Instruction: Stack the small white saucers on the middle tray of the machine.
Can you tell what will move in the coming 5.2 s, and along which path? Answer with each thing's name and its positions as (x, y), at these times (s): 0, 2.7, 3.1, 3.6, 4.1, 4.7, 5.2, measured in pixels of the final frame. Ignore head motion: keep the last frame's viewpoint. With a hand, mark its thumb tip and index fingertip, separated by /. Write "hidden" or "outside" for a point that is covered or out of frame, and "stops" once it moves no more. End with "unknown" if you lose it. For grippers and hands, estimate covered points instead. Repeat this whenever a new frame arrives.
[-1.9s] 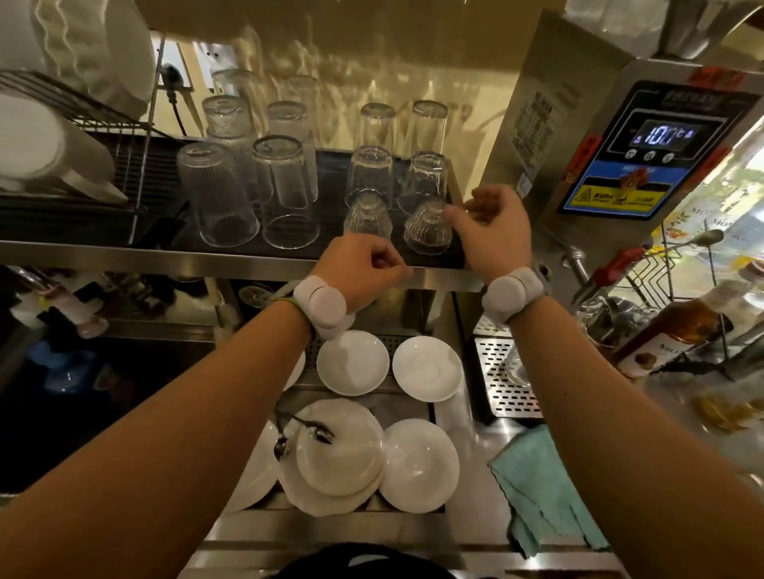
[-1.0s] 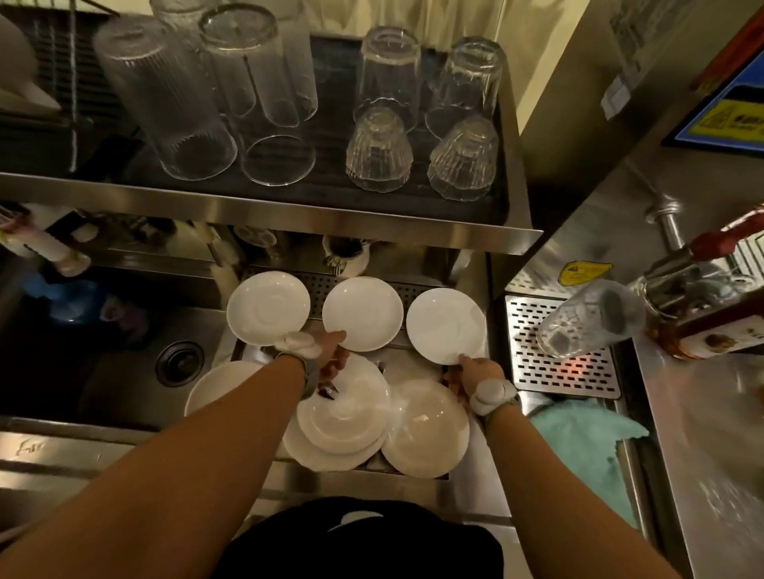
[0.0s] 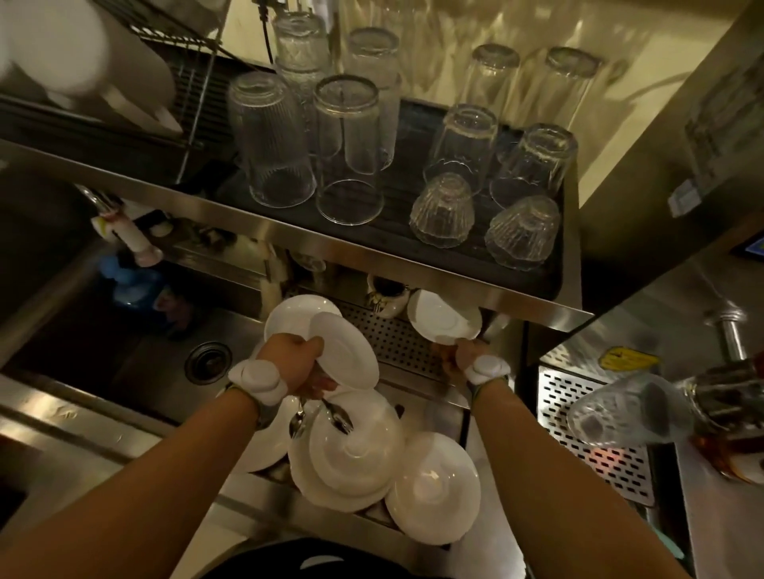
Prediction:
small white saucer: (344, 351) (434, 309) (434, 309) (434, 309) (434, 309) hidden hidden
small white saucer: (298, 322) (299, 323) (306, 328) (378, 378) (441, 336) (442, 311) (436, 313)
left hand: (320, 340)/(321, 351) (285, 348)/(286, 358) (291, 343)/(290, 356) (349, 374)/(342, 386) (339, 355)/(331, 373) (304, 346)/(301, 361) (280, 349)/(274, 364)
right hand: (460, 346)/(443, 348) (448, 375)/(438, 379) (419, 384)/(417, 390) (423, 387)/(412, 394) (474, 358)/(463, 368) (456, 337)/(456, 339) (450, 345)/(439, 358)

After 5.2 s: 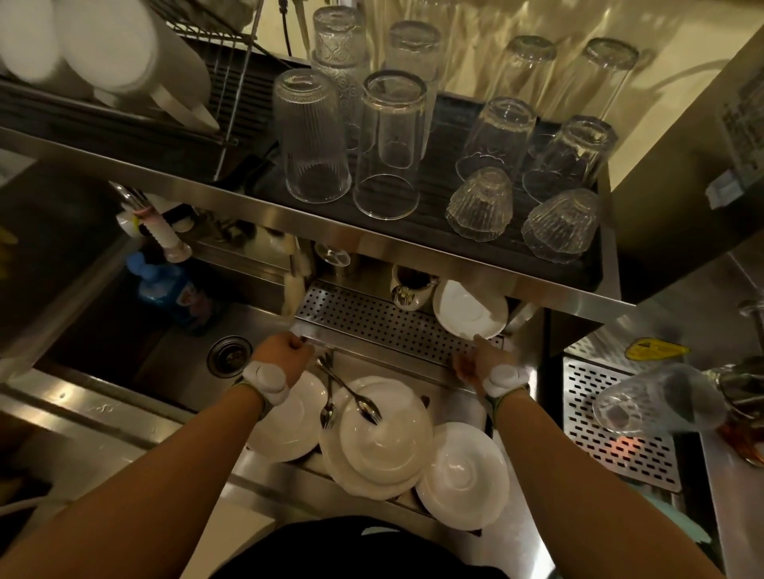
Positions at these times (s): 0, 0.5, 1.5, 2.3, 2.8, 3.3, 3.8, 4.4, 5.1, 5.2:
small white saucer: (289, 417) (278, 419) (328, 376) (469, 325) (473, 305) (469, 309) (469, 309) (469, 309) hidden hidden
small white saucer: (386, 435) (386, 435) (386, 435) (386, 435) (386, 435) (383, 433) (379, 431) (423, 419) (473, 314) (469, 307)
left hand: (308, 344)/(303, 360) (259, 407)/(247, 406) (301, 366)/(294, 356) (346, 383)/(349, 390) (329, 383)/(335, 387) (356, 446)/(342, 448) (369, 454)/(356, 466) (389, 410)/(381, 424) (370, 376)/(373, 392) (364, 379)/(369, 394)
right hand: (474, 339)/(464, 352) (439, 386)/(428, 395) (380, 367)/(370, 386) (496, 353)/(489, 353) (486, 325)/(485, 328) (441, 391)/(449, 405) (458, 407)/(464, 420) (439, 397)/(431, 402) (487, 335)/(485, 333) (481, 327)/(480, 324)

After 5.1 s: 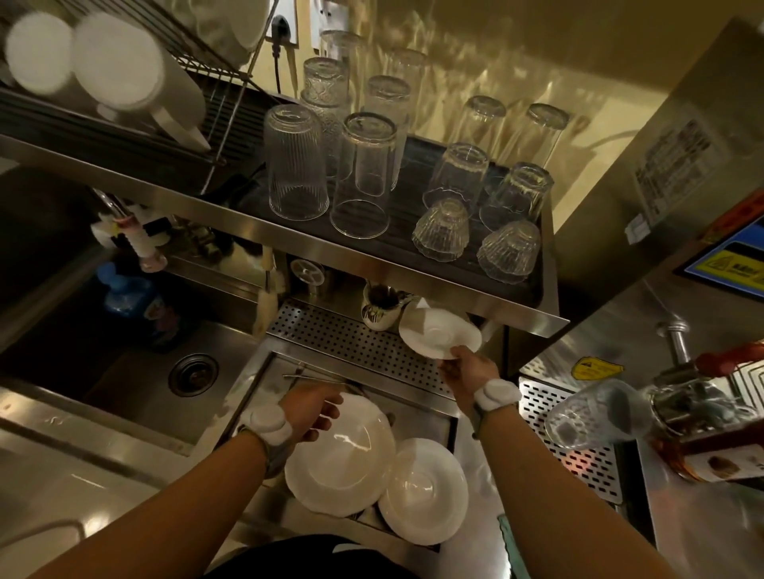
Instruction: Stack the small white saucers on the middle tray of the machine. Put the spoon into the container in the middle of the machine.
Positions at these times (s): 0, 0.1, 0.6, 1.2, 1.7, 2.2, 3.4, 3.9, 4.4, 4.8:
small white saucer: (423, 491) (423, 491) (423, 491) (423, 491) (448, 479) (439, 367) (438, 324) (429, 325) stops
small metal spoon: (286, 410) (286, 410) (286, 410) (286, 410) (286, 410) (286, 410) (286, 410) (286, 410) (286, 410) (260, 414)
left hand: (341, 388)/(343, 404) (335, 390)/(338, 406) (325, 391)/(329, 408) (349, 413)/(351, 430) (349, 416)/(349, 434) (340, 407)/(340, 422) (303, 406)/(302, 418) (272, 419)/(261, 423) (271, 410)/(265, 418) (253, 431)/(255, 440)
right hand: (453, 352)/(450, 351) (447, 344)/(446, 343) (442, 348)/(439, 357) (441, 460)/(460, 469) (470, 440)/(482, 447) (467, 374)/(467, 380) (445, 356)/(450, 366) (396, 485)/(399, 492) (367, 514)/(379, 519) (364, 509)/(372, 515)

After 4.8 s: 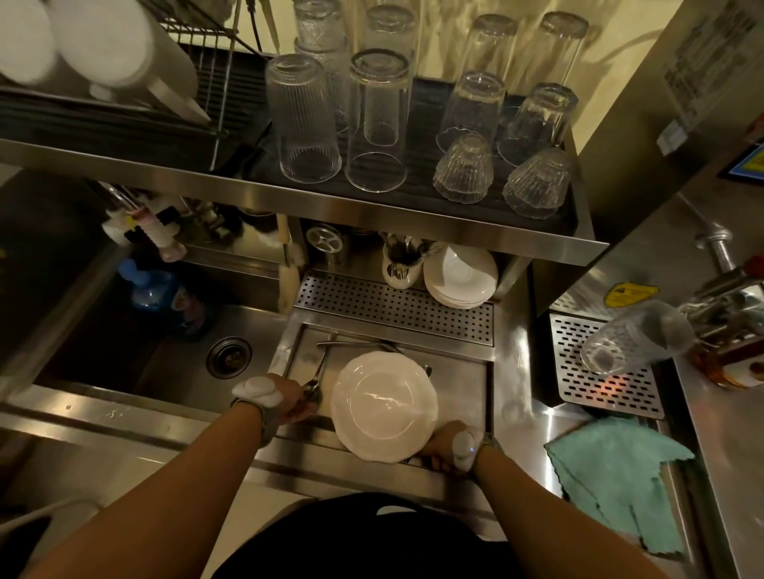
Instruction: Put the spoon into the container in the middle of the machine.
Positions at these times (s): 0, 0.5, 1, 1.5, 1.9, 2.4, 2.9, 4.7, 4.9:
small metal spoon: (318, 375) (313, 380) (304, 383) (323, 342) (341, 303) (341, 286) (370, 280) hidden hidden
small metal fork: (417, 460) (406, 454) (445, 416) (432, 371) (423, 275) (406, 267) hidden hidden hidden
left hand: (300, 399)/(304, 406) (301, 397)/(302, 405) (284, 407)/(279, 406) (296, 318)/(290, 327) (331, 283)/(327, 280) (333, 269)/(327, 264) (364, 284)/(362, 267) (327, 323)/(329, 337) unknown
right hand: (417, 454)/(427, 458) (404, 444)/(418, 443) (418, 453)/(433, 455) (429, 382)/(436, 397) (442, 272)/(442, 299) (427, 264)/(412, 270) (374, 279)/(362, 285) (417, 338)/(413, 351) (415, 361)/(416, 373)

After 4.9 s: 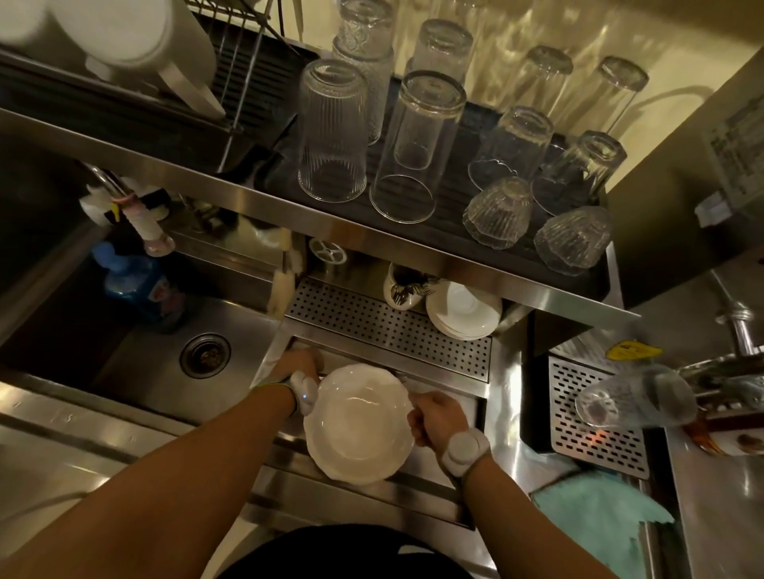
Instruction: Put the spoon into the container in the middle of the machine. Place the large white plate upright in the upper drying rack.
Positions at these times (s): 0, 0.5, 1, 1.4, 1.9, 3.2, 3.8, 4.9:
large white scalloped plate: (359, 424) (359, 424) (359, 424) (359, 424) (361, 427) (366, 424) (320, 362) outside
long metal spork: hidden (340, 360) (367, 347) (386, 350) (436, 307) hidden hidden hidden
right hand: (411, 395)/(410, 408) (411, 411)/(410, 422) (412, 390)/(411, 389) (407, 368)/(386, 380) (448, 316)/(439, 325) (415, 407)/(420, 404) (332, 354)/(334, 347) outside

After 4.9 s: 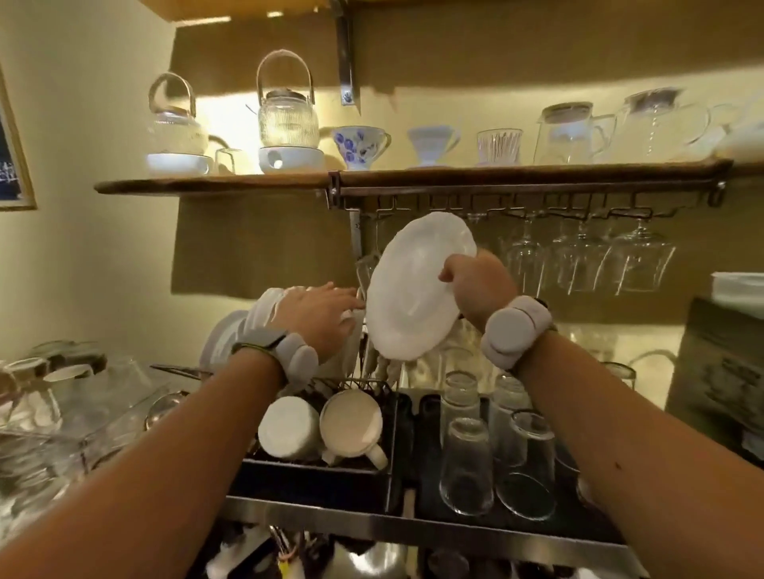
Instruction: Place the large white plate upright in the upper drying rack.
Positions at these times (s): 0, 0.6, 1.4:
large white scalloped plate: (420, 285) (361, 308) (367, 329)
left hand: (355, 316)/(365, 304) (344, 335)/(356, 311) (340, 320)/(352, 286)
right hand: (448, 271)/(440, 273) (375, 275)/(372, 288) (367, 279)/(402, 285)

